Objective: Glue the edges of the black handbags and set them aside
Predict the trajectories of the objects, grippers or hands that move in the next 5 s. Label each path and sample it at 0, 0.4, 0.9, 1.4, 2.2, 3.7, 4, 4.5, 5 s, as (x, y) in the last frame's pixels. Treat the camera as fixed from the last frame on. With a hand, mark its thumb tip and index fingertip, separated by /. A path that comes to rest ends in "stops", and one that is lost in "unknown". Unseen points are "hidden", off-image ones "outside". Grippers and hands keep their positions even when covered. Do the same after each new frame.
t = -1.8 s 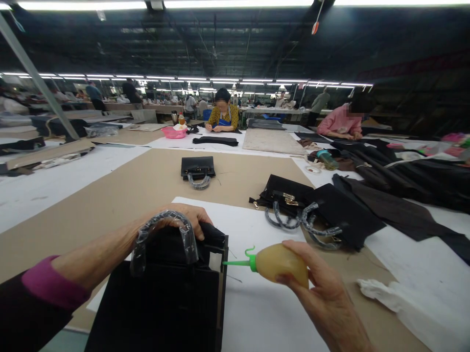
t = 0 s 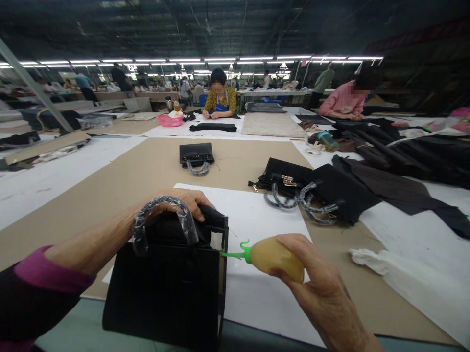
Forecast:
black handbag with wrapped handles: (169, 279) (167, 278) (164, 283) (141, 268) (152, 295) (139, 323) (139, 327) stops
yellow glue bottle with green nozzle: (275, 258) (274, 287) (275, 304) (278, 271) (263, 254) (268, 274) (270, 285) (267, 276) (269, 293)
left hand: (201, 222)/(214, 222) (201, 223)/(213, 225) (198, 227)/(209, 227) (173, 212)/(188, 220) (160, 272)/(193, 257) (152, 295)/(189, 277) (153, 294)/(189, 278) (154, 295)/(189, 278) (151, 301)/(188, 282)
right hand: (276, 263)/(275, 244) (275, 293)/(268, 272) (277, 312)/(269, 288) (280, 274)/(279, 249) (263, 254)/(264, 238) (267, 272)/(268, 255) (269, 283)/(268, 265) (266, 276)/(268, 258) (270, 289)/(268, 271)

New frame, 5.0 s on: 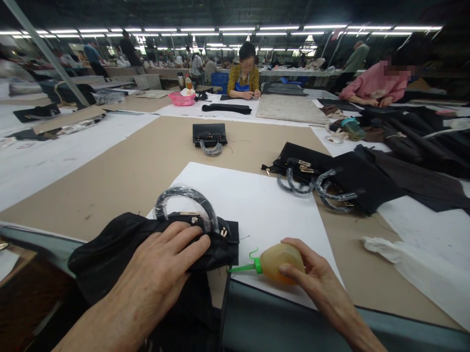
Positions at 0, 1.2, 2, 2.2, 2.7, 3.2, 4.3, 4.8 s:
black handbag with wrapped handles: (169, 276) (171, 278) (172, 278) (171, 277) (172, 277) (170, 275) (172, 275) (175, 260)
yellow glue bottle with green nozzle: (281, 264) (285, 284) (292, 302) (289, 309) (293, 314) (289, 322) (284, 303) (276, 259)
left hand: (178, 256)/(210, 245) (183, 253)/(212, 242) (187, 252)/(214, 239) (188, 252)/(214, 239) (188, 251)/(213, 241) (186, 251)/(213, 240) (194, 244)/(215, 240) (201, 224)/(215, 221)
right hand: (282, 261)/(280, 246) (287, 286)/(284, 264) (294, 305)/(287, 278) (292, 315)/(285, 286) (294, 313)/(287, 289) (290, 318)/(282, 297) (285, 308)/(288, 279) (278, 263)/(280, 244)

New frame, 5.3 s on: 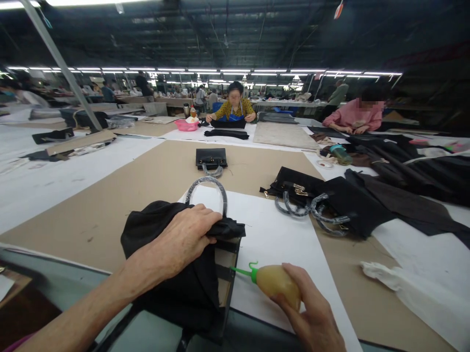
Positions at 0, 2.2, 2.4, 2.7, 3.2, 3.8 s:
black handbag with wrapped handles: (184, 274) (232, 243) (232, 243) (228, 242) (220, 239) (225, 249)
yellow glue bottle with green nozzle: (276, 285) (390, 238) (318, 206) (336, 212) (360, 230) (308, 202)
left hand: (211, 236)/(219, 227) (263, 270)/(273, 274) unknown
right hand: (280, 289)/(281, 269) (376, 241)/(350, 217) (329, 208)/(307, 193) (346, 222)/(328, 202) (367, 242)/(349, 217) (321, 195)/(296, 188)

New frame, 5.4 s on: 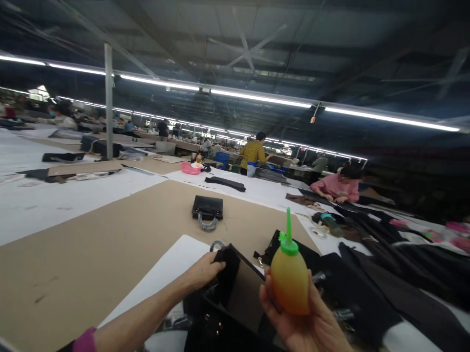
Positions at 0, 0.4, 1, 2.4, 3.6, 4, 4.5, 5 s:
black handbag with wrapped handles: (231, 308) (220, 315) (196, 329) outside outside outside outside outside
yellow glue bottle with green nozzle: (289, 278) (307, 290) outside (308, 318) (305, 317) (312, 339) outside (307, 346)
right hand: (304, 271)/(284, 266) (325, 290)/(299, 275) outside/(351, 326) (308, 323)/(310, 288) (306, 323)/(306, 293) (311, 343)/(309, 309) outside/(303, 326) (309, 350)/(308, 316)

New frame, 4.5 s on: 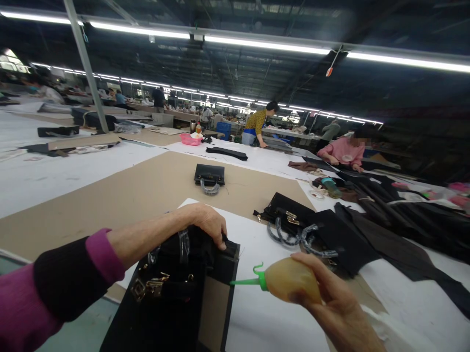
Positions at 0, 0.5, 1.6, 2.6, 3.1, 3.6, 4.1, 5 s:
black handbag with wrapped handles: (175, 291) (175, 293) (193, 269) (197, 269) (198, 272) (200, 273) (197, 280) (180, 286)
yellow glue bottle with green nozzle: (291, 281) (294, 273) (299, 260) (288, 275) (283, 287) (279, 299) (273, 314) (268, 285)
left hand: (223, 251)/(223, 246) (223, 251)/(223, 248) (233, 233)/(231, 228) (236, 248)/(231, 235) (233, 260)/(230, 242) (229, 254)/(230, 248) (219, 264)/(220, 266) (194, 286)/(210, 270)
right hand: (292, 284)/(292, 259) (295, 275)/(297, 253) (301, 264)/(305, 243) (290, 276)/(292, 259) (285, 291)/(288, 270) (279, 305)/(281, 283) (273, 318)/(275, 296) (269, 288)/(272, 269)

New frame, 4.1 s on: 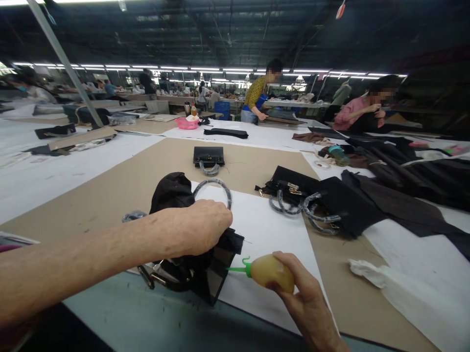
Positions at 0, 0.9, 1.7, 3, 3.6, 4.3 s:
black handbag with wrapped handles: (191, 249) (177, 256) (172, 274) (172, 280) (170, 283) (170, 284)
yellow glue bottle with green nozzle: (271, 273) (267, 250) (263, 254) (265, 261) (264, 268) (267, 295)
left hand: (211, 234)/(215, 236) (190, 254)/(206, 241) (190, 263)/(206, 258) (177, 277)/(197, 273) (177, 281)/(196, 279) (180, 285)/(194, 290)
right hand: (271, 276)/(272, 258) (267, 252)/(270, 236) (263, 255)/(264, 239) (264, 264)/(264, 250) (264, 269)/(264, 257) (268, 298)/(264, 275)

